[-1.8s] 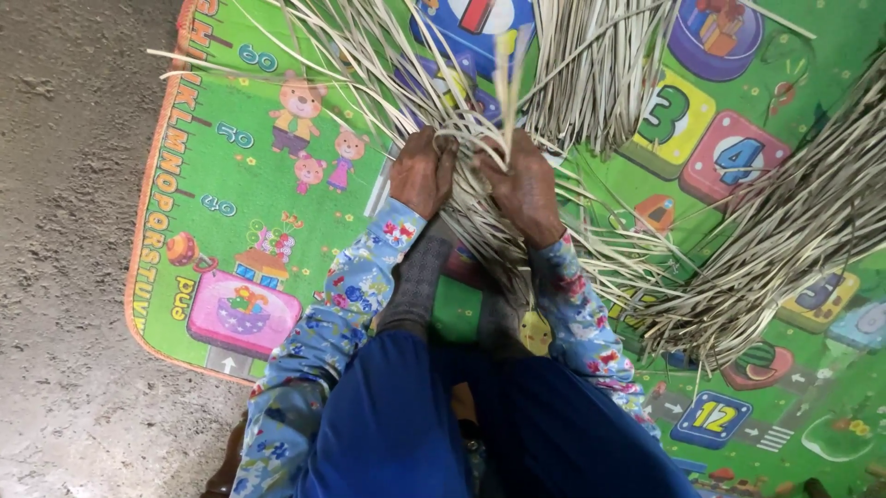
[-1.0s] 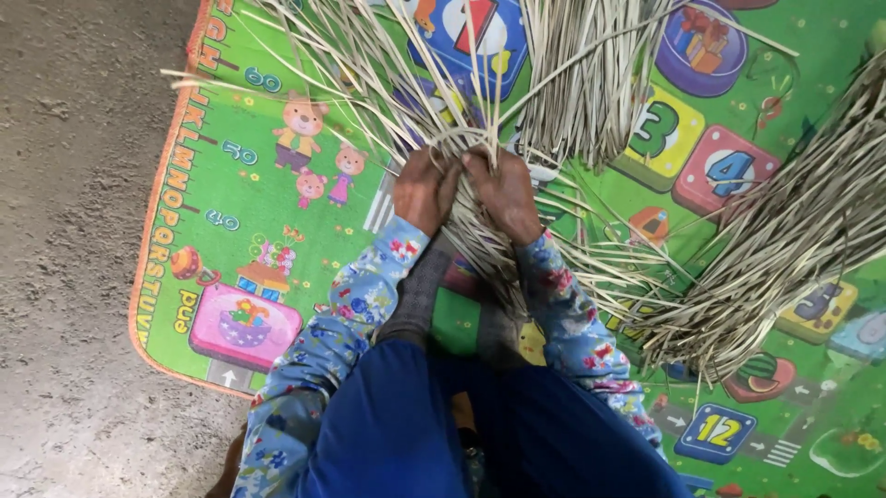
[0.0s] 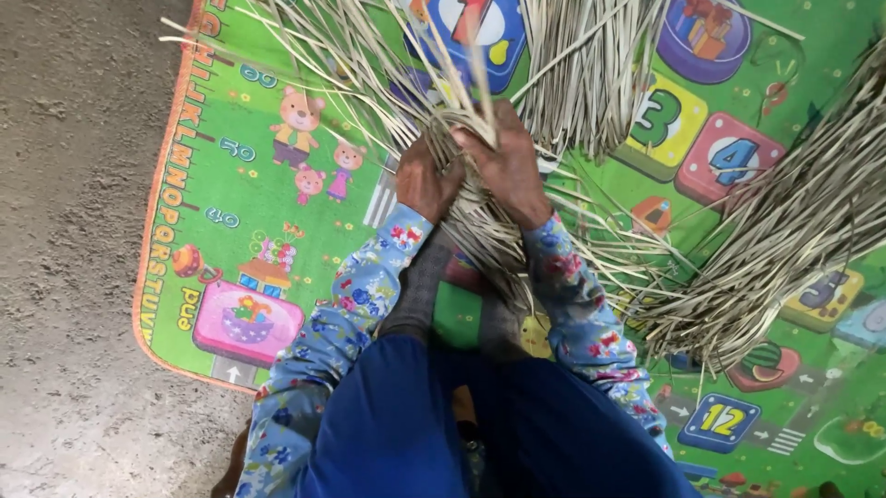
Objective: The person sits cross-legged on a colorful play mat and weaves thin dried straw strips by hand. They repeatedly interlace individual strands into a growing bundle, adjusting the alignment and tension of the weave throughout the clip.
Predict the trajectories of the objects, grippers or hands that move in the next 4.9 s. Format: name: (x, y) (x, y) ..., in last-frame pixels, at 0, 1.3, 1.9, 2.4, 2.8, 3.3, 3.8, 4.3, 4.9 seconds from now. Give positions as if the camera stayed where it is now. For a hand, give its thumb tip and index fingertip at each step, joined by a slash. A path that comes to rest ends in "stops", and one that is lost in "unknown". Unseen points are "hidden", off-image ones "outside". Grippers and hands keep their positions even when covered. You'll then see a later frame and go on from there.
left hand: (467, 156)/(450, 145) (457, 157)/(441, 153) (461, 156)/(437, 157) (462, 142)/(441, 147) (464, 137)/(442, 142) (453, 155)/(443, 147) (465, 159)/(457, 146) (467, 146)/(463, 137) (382, 8)/(339, 11)
right hand: (450, 137)/(455, 124) (463, 174)/(485, 162) (456, 155)/(470, 144) (481, 161)/(476, 123) (465, 202)/(466, 184) (549, 165)/(647, 105) (430, 215)/(481, 171) (455, 223)/(478, 180) (455, 216)/(478, 176)

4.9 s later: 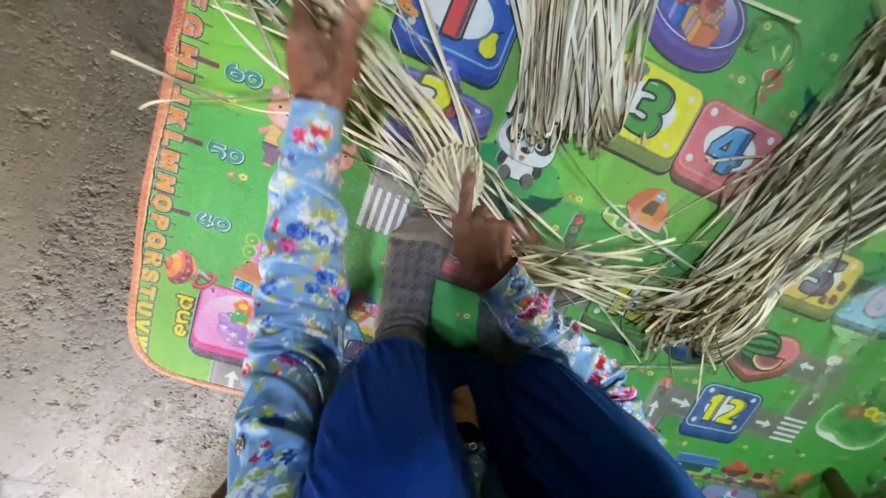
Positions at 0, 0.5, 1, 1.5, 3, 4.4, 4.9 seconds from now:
left hand: (366, 3)/(323, 8) (441, 149)/(428, 161) (444, 151)/(429, 161) (431, 145)/(422, 151) (419, 142)/(424, 151) (422, 145)/(427, 155) (432, 152)/(432, 159)
right hand: (448, 214)/(470, 173) (452, 198)/(474, 169) (528, 145)/(528, 135) (504, 148)/(521, 125) (518, 117)/(509, 95) (519, 141)/(534, 140) (524, 146)/(530, 140)

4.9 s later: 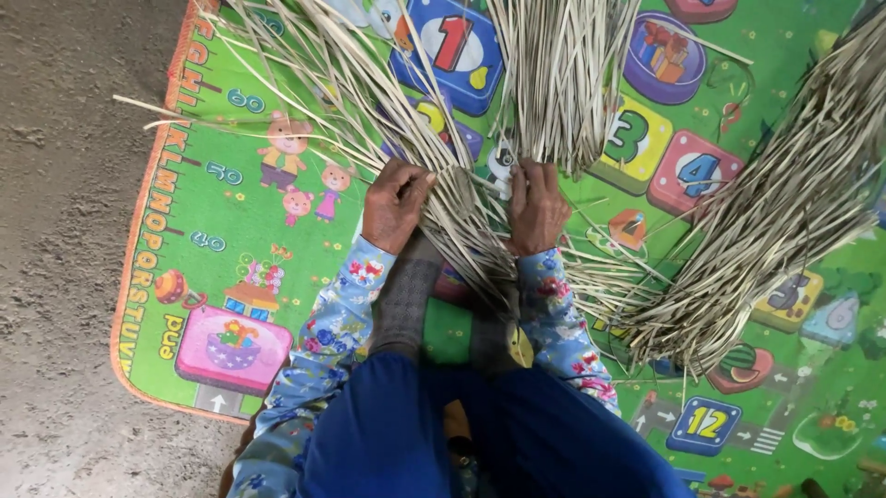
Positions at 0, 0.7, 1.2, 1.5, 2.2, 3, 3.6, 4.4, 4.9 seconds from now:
single dried straw strip: hidden hidden hidden (425, 159) (373, 143) (310, 158) (295, 139) hidden hidden
left hand: (430, 173)/(429, 180) (456, 188)/(465, 173) (461, 187)/(460, 177) (421, 155)/(421, 148) (255, 131)/(258, 121) (396, 178)/(401, 171) (438, 173)/(424, 161) (427, 172)/(425, 165) (408, 175)/(409, 180)
right hand: (514, 169)/(519, 164) (466, 192)/(469, 187) (469, 188)/(464, 183) (478, 188)/(475, 183) (524, 169)/(520, 169) (468, 174)/(468, 171) (457, 167)/(457, 164) (448, 171)/(449, 170) (562, 103)/(562, 104)

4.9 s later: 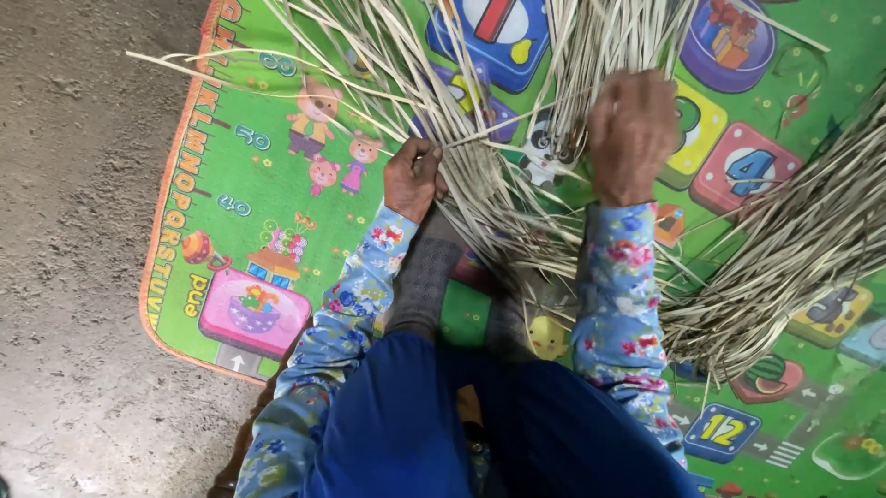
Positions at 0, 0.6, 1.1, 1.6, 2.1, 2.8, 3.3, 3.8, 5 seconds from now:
left hand: (439, 151)/(440, 156) (445, 157)/(447, 152) (449, 152)/(447, 146) (448, 157)/(448, 151) (450, 157)/(452, 155) (455, 161)/(446, 156) (456, 155)/(447, 167) (449, 157)/(448, 159) (463, 156)/(448, 153)
right hand: (614, 82)/(614, 83) (451, 149)/(439, 127) (454, 179)/(450, 159) (482, 153)/(476, 154) (465, 174)/(467, 169) (455, 149)/(459, 136) (453, 145)/(458, 137) (481, 167)/(476, 174) (450, 151)/(451, 132)

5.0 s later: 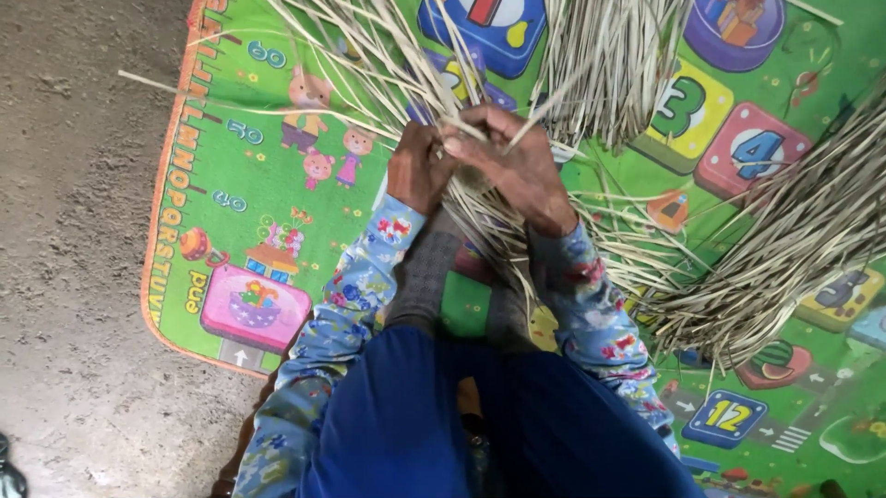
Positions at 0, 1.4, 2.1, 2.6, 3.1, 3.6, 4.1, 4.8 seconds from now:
left hand: (459, 147)/(443, 144) (460, 139)/(453, 146) (459, 144)/(444, 148) (470, 142)/(453, 148) (480, 139)/(458, 146) (469, 142)/(449, 152) stops
right hand: (442, 143)/(443, 123) (486, 147)/(487, 142) (459, 151)/(472, 153) (465, 127)/(477, 114) (472, 131)/(467, 131) (484, 152)/(483, 162) (470, 159)/(490, 150) (479, 134)/(490, 113)

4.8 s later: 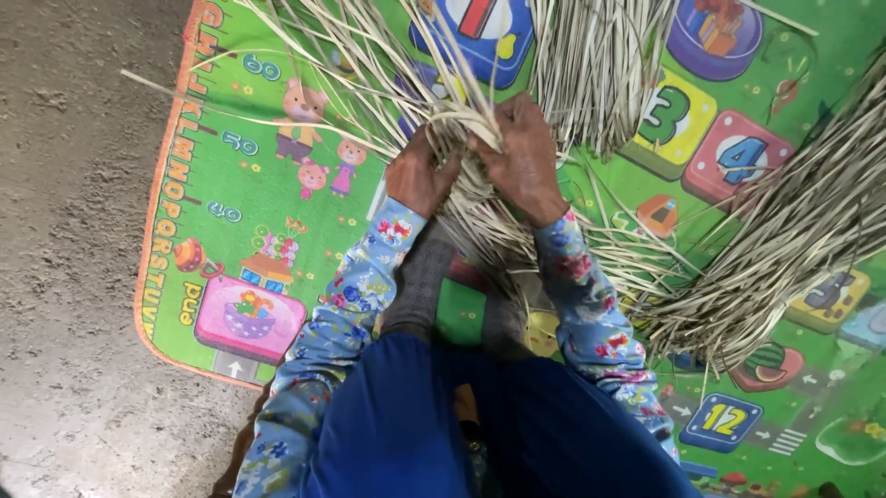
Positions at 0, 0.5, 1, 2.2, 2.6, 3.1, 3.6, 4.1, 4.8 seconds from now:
partly woven straw bundle: (468, 163) (459, 164) (467, 167) (458, 163) (458, 168) (469, 166) (476, 165) (474, 164) (484, 173)
left hand: (463, 146)/(442, 134) (458, 145)/(440, 129) (452, 144)/(440, 141) (434, 111)/(440, 106) (368, 22)/(343, 8) (467, 154)/(438, 138) (469, 152)/(432, 139) (452, 136)/(440, 131) (491, 158)/(521, 140)
right hand: (472, 138)/(482, 118) (486, 187)/(468, 174) (480, 179)/(541, 107) (473, 193)/(470, 171) (462, 205)/(469, 167) (452, 233)/(466, 192) (504, 129)/(526, 128) (550, 118)/(554, 115) (500, 172)/(503, 167)

